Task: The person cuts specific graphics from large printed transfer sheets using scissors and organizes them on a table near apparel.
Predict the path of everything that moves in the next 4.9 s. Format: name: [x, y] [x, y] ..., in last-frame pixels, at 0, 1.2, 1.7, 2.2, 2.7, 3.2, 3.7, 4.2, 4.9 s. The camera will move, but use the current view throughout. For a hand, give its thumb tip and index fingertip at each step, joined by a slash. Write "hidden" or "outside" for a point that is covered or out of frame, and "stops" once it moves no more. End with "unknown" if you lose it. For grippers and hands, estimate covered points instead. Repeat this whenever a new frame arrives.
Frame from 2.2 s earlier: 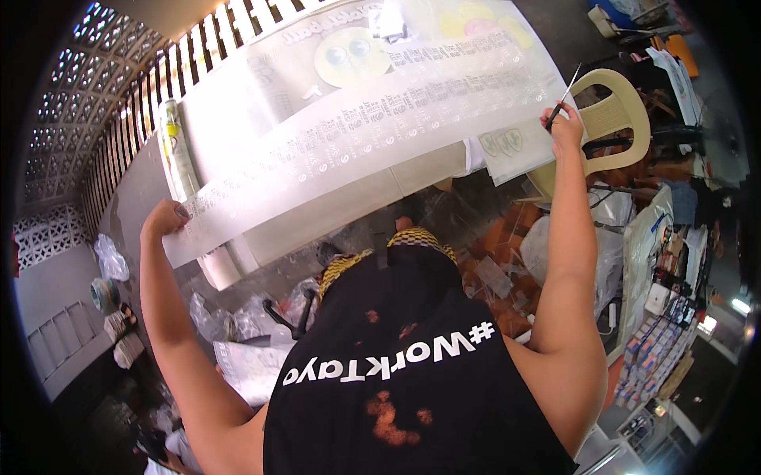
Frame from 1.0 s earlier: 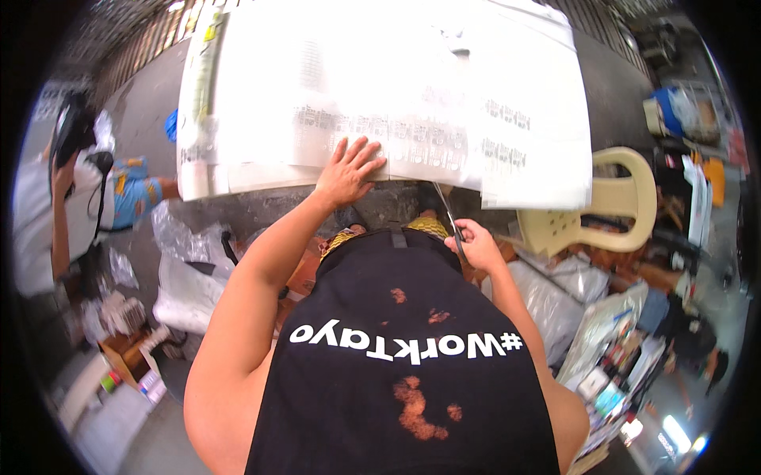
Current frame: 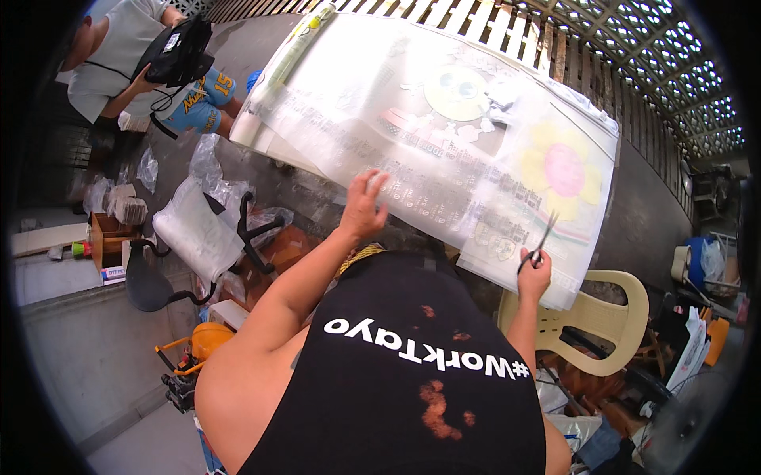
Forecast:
black-handled scissors: [540, 246] [513, 349] [522, 352] [484, 350] [476, 336] [499, 342] [483, 325] [462, 334] [453, 316]
long translucent transfer strip of size labels: [386, 166] [391, 160] [418, 131] [409, 123] [389, 125] [378, 128] outside [424, 12] [367, 126]
left hand: [384, 205]/[385, 176] [279, 101]/[289, 101] [323, 27]/[344, 11] [397, 72]/[388, 55] [415, 209]/[432, 187] [402, 204]/[412, 192] outside [361, 62]/[371, 56] [323, 185]/[338, 183]
right hand: [524, 250]/[540, 252] [512, 341]/[509, 350] [523, 343]/[519, 347] [483, 346]/[482, 345] [471, 337]/[472, 336] [505, 337]/[505, 336] [475, 334]/[480, 339] [455, 331]/[458, 335] [441, 315]/[446, 319]

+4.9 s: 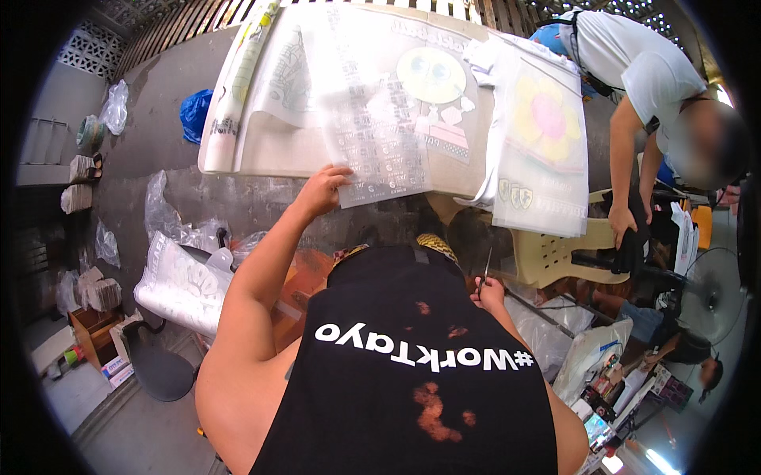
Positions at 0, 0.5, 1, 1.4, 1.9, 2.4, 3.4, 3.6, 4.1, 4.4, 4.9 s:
black-handled scissors: [485, 273] [473, 288] [476, 283] [481, 264] [469, 258] [442, 248] [402, 225] [401, 224] [401, 211] [402, 203] [401, 200]
long translucent transfer strip of size labels: [363, 113] [371, 118] [407, 119] [398, 102] [396, 120] [401, 116] [392, 141] stops
left hand: [332, 187]/[347, 180] [395, 166]/[382, 137] [421, 175]/[406, 145] [390, 172]/[391, 146] [385, 202]/[402, 170] [387, 194]/[403, 174] [384, 200]/[389, 196] [384, 200]/[390, 195] [384, 201]/[389, 196] [385, 203]/[389, 198] [386, 207]/[388, 204]
right hand: [475, 277]/[479, 279] [464, 293]/[468, 294] [465, 292]/[472, 290] [476, 272]/[479, 271] [462, 269]/[469, 265] [434, 260]/[440, 251] [394, 232]/[395, 231] [394, 234]/[394, 233] [394, 219]/[393, 218] [394, 212]/[394, 211] [393, 209]/[393, 204]

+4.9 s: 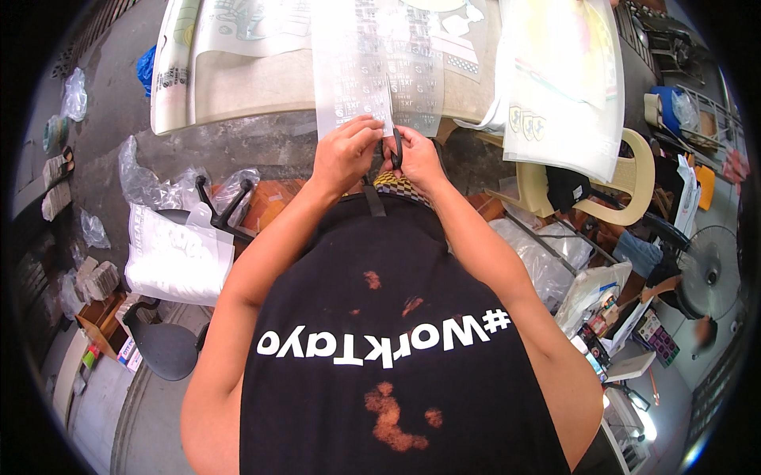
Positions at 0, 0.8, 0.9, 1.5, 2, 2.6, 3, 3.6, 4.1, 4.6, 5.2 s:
black-handled scissors: [394, 126] [394, 120] [394, 120] [395, 115] [395, 103] [394, 81] [396, 85] [396, 125] [398, 117] [394, 145] [391, 140]
long translucent transfer strip of size labels: [375, 57] [370, 52] [371, 53] [363, 66] [360, 72] [357, 64] [358, 69] [359, 78] [363, 79] [357, 87] [355, 84]
left hand: [376, 137]/[377, 134] [376, 162]/[377, 159] [376, 164]/[376, 161] [373, 190]/[375, 187] [370, 199]/[373, 198] [368, 207]/[374, 206] [369, 225]/[371, 225] [359, 160]/[365, 139] [360, 111]/[365, 83] [366, 102]/[367, 68] [364, 118]/[365, 79]
right hand: [384, 137]/[383, 130] [386, 133]/[384, 127] [387, 133]/[384, 127] [388, 123]/[385, 121] [389, 115]/[384, 108] [387, 90]/[383, 88] [388, 93]/[386, 92] [387, 134]/[387, 131] [388, 127]/[387, 122] [384, 157]/[384, 150] [380, 152]/[382, 145]

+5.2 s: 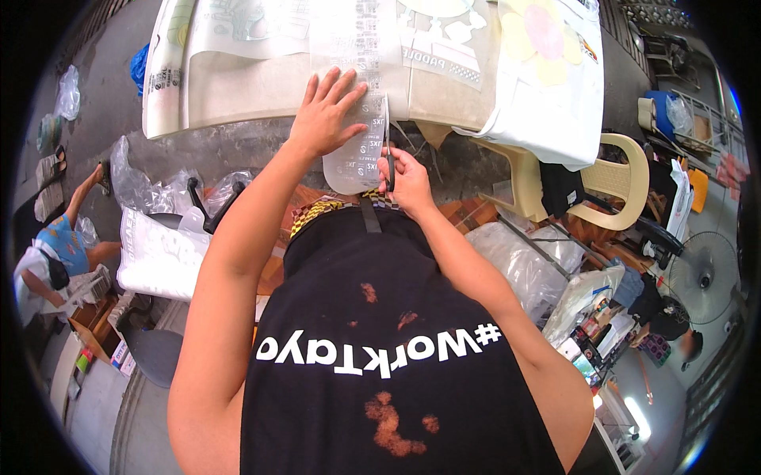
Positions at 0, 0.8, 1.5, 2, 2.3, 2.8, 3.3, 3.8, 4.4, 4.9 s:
black-handled scissors: [389, 147] [387, 148] [390, 152] [391, 148] [391, 139] [388, 152] [386, 146] [387, 134] [386, 127] [387, 122]
long translucent transfer strip of size labels: [353, 89] [353, 89] [354, 79] [353, 83] [350, 87] [352, 90] [351, 89] [349, 97] [348, 105] [348, 110]
left hand: [362, 124]/[364, 84] [365, 104]/[365, 71] [368, 112]/[366, 88] [339, 149]/[341, 142] [341, 154]/[338, 146] [340, 150]/[337, 139] [339, 154]/[336, 143] [339, 170]/[337, 159] [339, 186]/[336, 173] [341, 202]/[337, 190]
right hand: [377, 159]/[379, 152] [377, 161]/[379, 154] [380, 164]/[381, 156] [381, 159]/[380, 153] [383, 148]/[381, 144] [378, 160]/[379, 154] [377, 155]/[376, 151] [377, 141]/[375, 139] [377, 133]/[375, 134] [377, 128]/[376, 128]

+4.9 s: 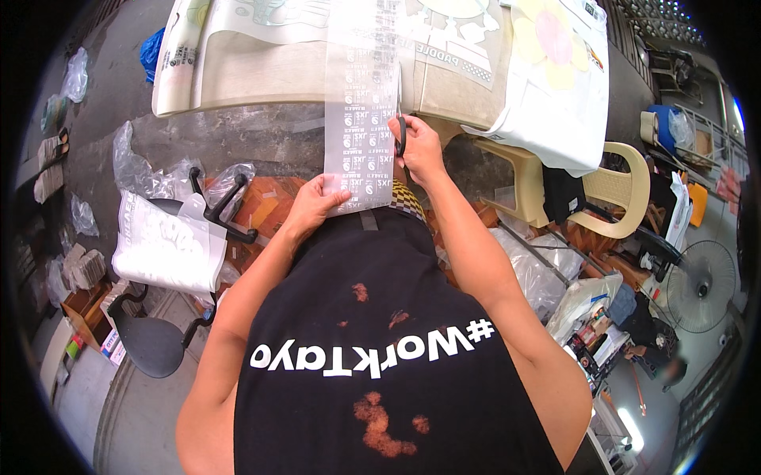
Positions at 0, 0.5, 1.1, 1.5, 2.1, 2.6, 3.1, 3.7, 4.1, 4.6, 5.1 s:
black-handled scissors: [400, 115] [404, 114] [406, 120] [407, 119] [410, 96] [414, 85] [412, 85] [410, 87] [408, 85] [411, 73] [418, 71]
left hand: [349, 192]/[345, 181] [348, 195]/[344, 184] [353, 203]/[355, 195] [353, 209]/[354, 206] [354, 221]/[355, 215] [354, 225]/[356, 216] [332, 153]/[335, 154] [338, 178]/[337, 180] [338, 188]/[336, 189] [340, 190]/[339, 193] [327, 174]/[330, 168]
right hand: [389, 120]/[388, 121] [393, 118]/[390, 119] [397, 125]/[392, 126] [398, 123]/[393, 126] [401, 99]/[397, 105] [402, 87]/[399, 92] [402, 85]/[397, 93] [402, 87]/[397, 93] [399, 86]/[395, 91] [400, 76]/[396, 82] [404, 71]/[404, 74]

